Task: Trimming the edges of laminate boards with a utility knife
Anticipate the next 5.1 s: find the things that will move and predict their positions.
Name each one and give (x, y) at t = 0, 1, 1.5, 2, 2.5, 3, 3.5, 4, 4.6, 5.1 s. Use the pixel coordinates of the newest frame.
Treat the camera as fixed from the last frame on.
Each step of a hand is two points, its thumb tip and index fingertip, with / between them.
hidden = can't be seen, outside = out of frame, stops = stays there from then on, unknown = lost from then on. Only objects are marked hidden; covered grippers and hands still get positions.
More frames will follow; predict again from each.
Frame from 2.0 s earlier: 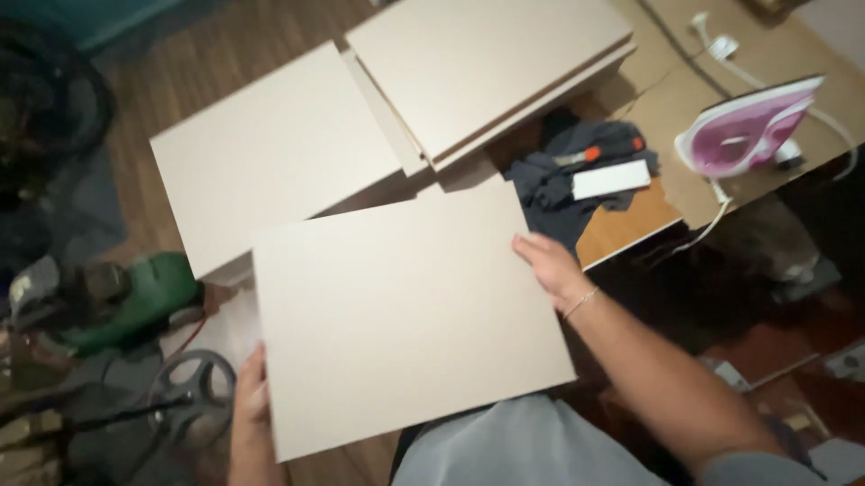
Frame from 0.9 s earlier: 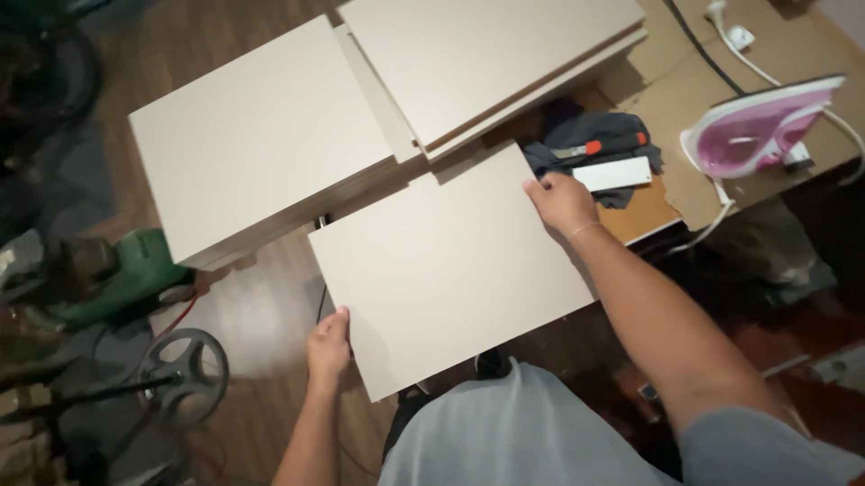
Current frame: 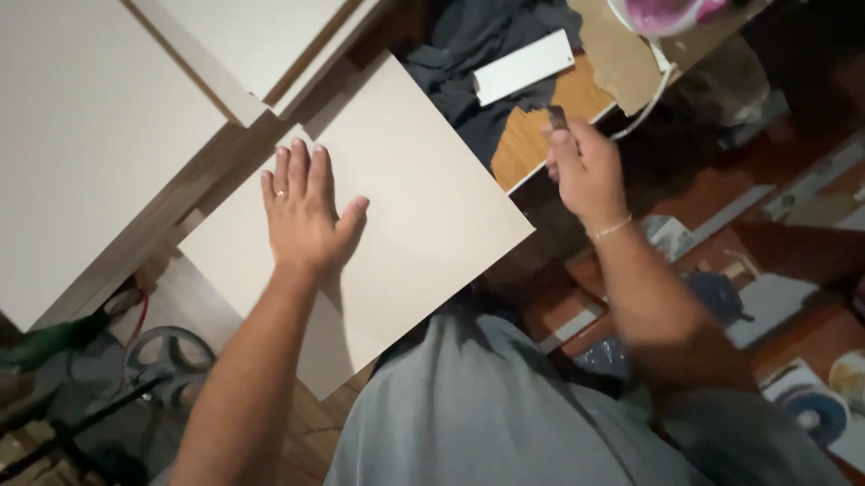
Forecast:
cream laminate board with notched edge: (358, 223) (370, 219) (396, 194) (399, 190) stops
orange and black utility knife: (565, 151) (582, 218) (541, 248) (537, 250) (539, 250) (543, 251) (544, 250) (545, 251) (548, 255) (555, 249)
left hand: (368, 204)/(320, 151) (455, 143)/(414, 90) (452, 136)/(416, 90) stops
right hand: (555, 131)/(543, 137) (581, 193)/(562, 206) (528, 227)/(539, 243) (520, 230)/(527, 244) (521, 229)/(532, 244) (524, 229)/(537, 247) (525, 228)/(535, 246) (524, 229)/(534, 247) (527, 232)/(531, 253) (538, 225)/(531, 244)

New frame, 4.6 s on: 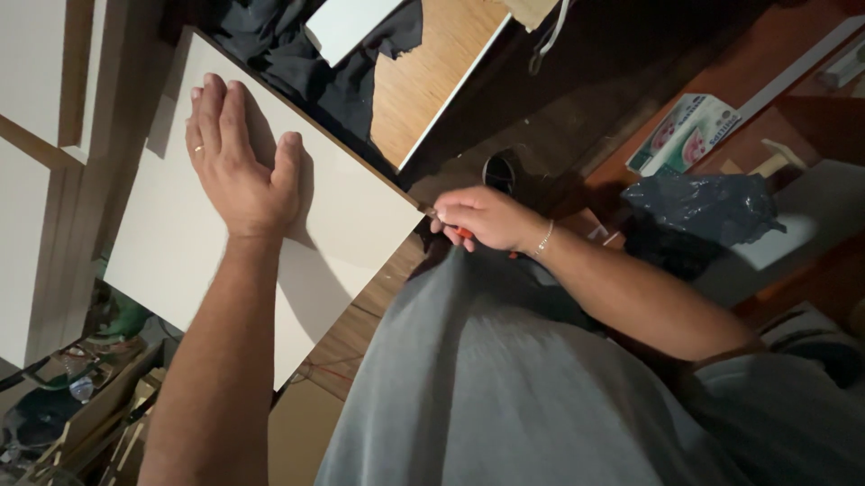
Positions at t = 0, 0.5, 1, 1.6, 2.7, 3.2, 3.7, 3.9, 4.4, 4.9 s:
cream laminate board with notched edge: (254, 216) (252, 216) (252, 215) (252, 215) (259, 217) (260, 218) (259, 217) (259, 217) (255, 216) (244, 232)
orange and black utility knife: (466, 232) (471, 227) (469, 191) (469, 234) (456, 229) (457, 230) (458, 235) (458, 236) (465, 228) (504, 219)
left hand: (288, 132)/(237, 84) (288, 133)/(236, 84) (286, 130)/(234, 82) (285, 130)/(234, 83) (297, 133)/(237, 84) (294, 131)/(237, 84) (296, 132)/(238, 83) (295, 133)/(237, 83) (295, 130)/(234, 83) (345, 134)/(263, 92)
right hand: (439, 209)/(447, 232) (447, 201)/(443, 224) (437, 188)/(443, 177) (439, 230)/(425, 204) (429, 201)/(420, 211) (430, 202)/(419, 210) (433, 204)/(423, 216) (434, 203)/(423, 215) (440, 193)/(432, 204) (491, 169)/(482, 188)

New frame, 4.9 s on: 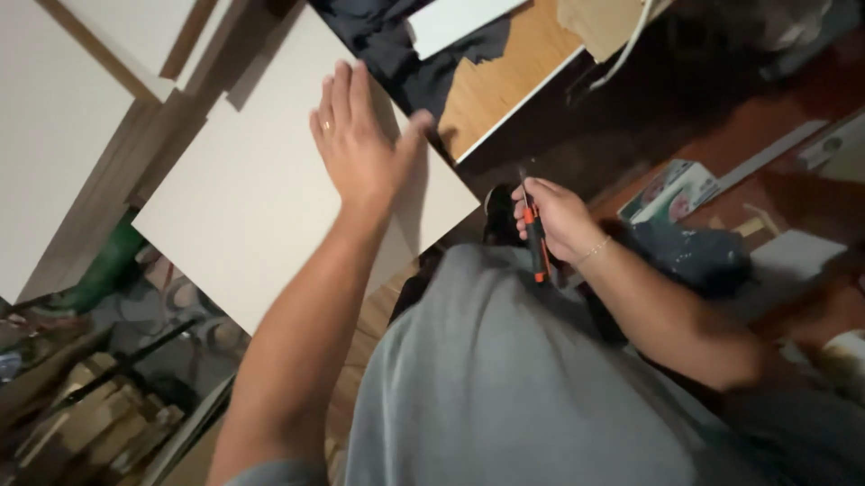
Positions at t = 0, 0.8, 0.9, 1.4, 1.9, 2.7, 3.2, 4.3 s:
cream laminate board with notched edge: (308, 192) (295, 208) (286, 209) (279, 211) (285, 211) (291, 212) (293, 209) (278, 230)
orange and black utility knife: (532, 229) (521, 218) (522, 221) (533, 238) (522, 232) (512, 259) (494, 268) (457, 285)
left hand: (424, 119)/(357, 69) (258, 130)/(254, 136) (240, 140)/(244, 164) (268, 216)/(227, 170) (260, 215)/(224, 174) (262, 213)/(228, 171) (256, 215)/(225, 170) (252, 220)/(218, 184)
right hand: (528, 182)/(516, 198) (519, 188)/(512, 189) (518, 191)/(512, 195) (518, 212)/(514, 216) (500, 213)/(496, 221) (492, 220)/(489, 235) (484, 223)/(476, 230) (452, 247)/(443, 249)

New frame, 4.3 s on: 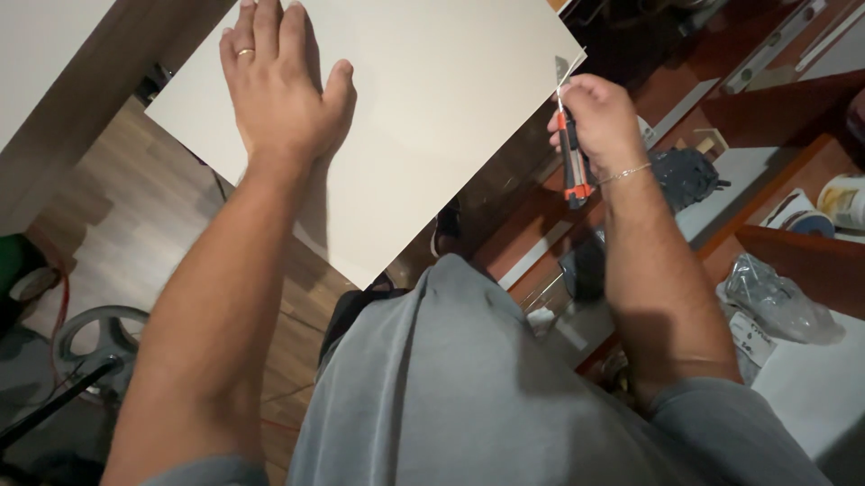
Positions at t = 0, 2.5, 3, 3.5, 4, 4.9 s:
cream laminate board with notched edge: (372, 84) (360, 137) (365, 125) (373, 107) (377, 73) (385, 69)
orange and black utility knife: (569, 138) (434, 281) (398, 326) (491, 289) (595, 163) (621, 71)
left hand: (343, 68)/(300, 17) (321, 142)/(308, 129) unknown
right hand: (565, 92)/(552, 100) (422, 238)/(414, 241) (379, 289)/(371, 293) (490, 249)/(480, 251) (600, 115)/(586, 118) (603, 50)/(605, 78)

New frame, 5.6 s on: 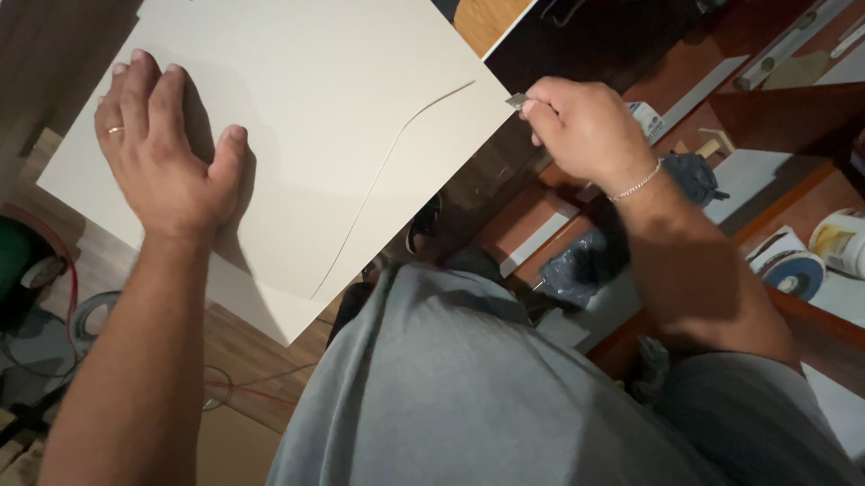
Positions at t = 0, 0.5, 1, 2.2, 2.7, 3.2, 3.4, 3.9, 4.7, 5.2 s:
cream laminate board with notched edge: (284, 132) (286, 134) (286, 133) (283, 133) (283, 134) (284, 134) (285, 136) (275, 139) (262, 165) (260, 164)
orange and black utility knife: (550, 128) (547, 148) (552, 175) (550, 126) (547, 140) (522, 205) (526, 197) (455, 259) (531, 177) (510, 183)
left hand: (233, 126)/(178, 74) (236, 130)/(181, 76) (235, 127)/(179, 74) (232, 129)/(176, 72) (234, 127)/(177, 75) (232, 129)/(180, 75) (232, 129)/(177, 76) (228, 137)/(170, 79) (235, 137)/(188, 106) (235, 138)/(183, 102)
right hand: (532, 106)/(536, 134) (533, 119)/(518, 141) (525, 123)/(512, 143) (532, 100)/(548, 123) (527, 114)/(520, 133) (494, 145)/(482, 161) (510, 135)/(494, 148) (435, 205)/(427, 219) (524, 124)/(510, 134) (496, 145)/(485, 159)

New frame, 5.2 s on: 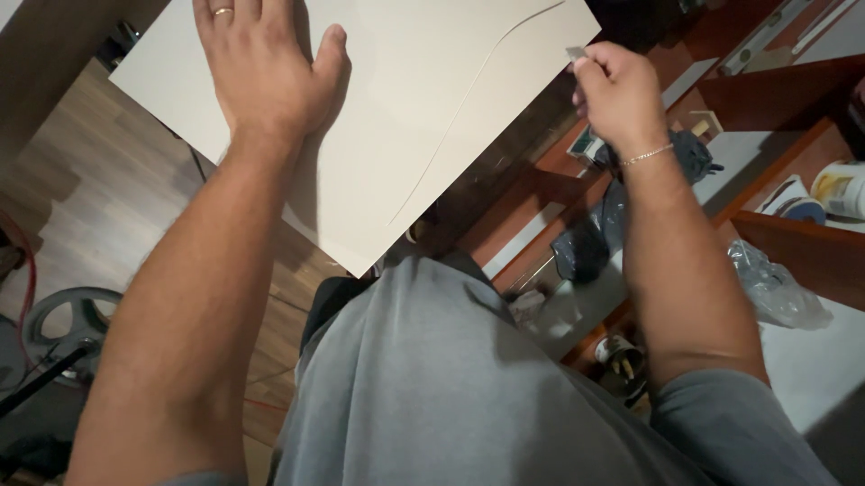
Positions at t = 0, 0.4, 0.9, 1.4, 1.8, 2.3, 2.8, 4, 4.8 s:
cream laminate board with notched edge: (358, 68) (361, 67) (360, 67) (352, 62) (355, 70) (342, 88) (338, 90) (356, 57) (361, 74)
orange and black utility knife: (592, 101) (583, 101) (538, 146) (523, 152) (499, 171) (498, 168) (455, 211) (461, 201) (430, 224)
left hand: (340, 35)/outside (339, 33)/outside (334, 36)/outside (356, 63)/outside (344, 74)/outside (342, 79)/outside (347, 65)/outside (341, 78)/outside (348, 74)/outside
right hand: (582, 62)/(568, 78) (571, 67)/(561, 85) (527, 110)/(515, 121) (508, 128)/(500, 115) (483, 152)/(473, 158) (489, 148)/(477, 160) (440, 190)/(437, 212) (450, 184)/(439, 189) (420, 213)/(410, 216)

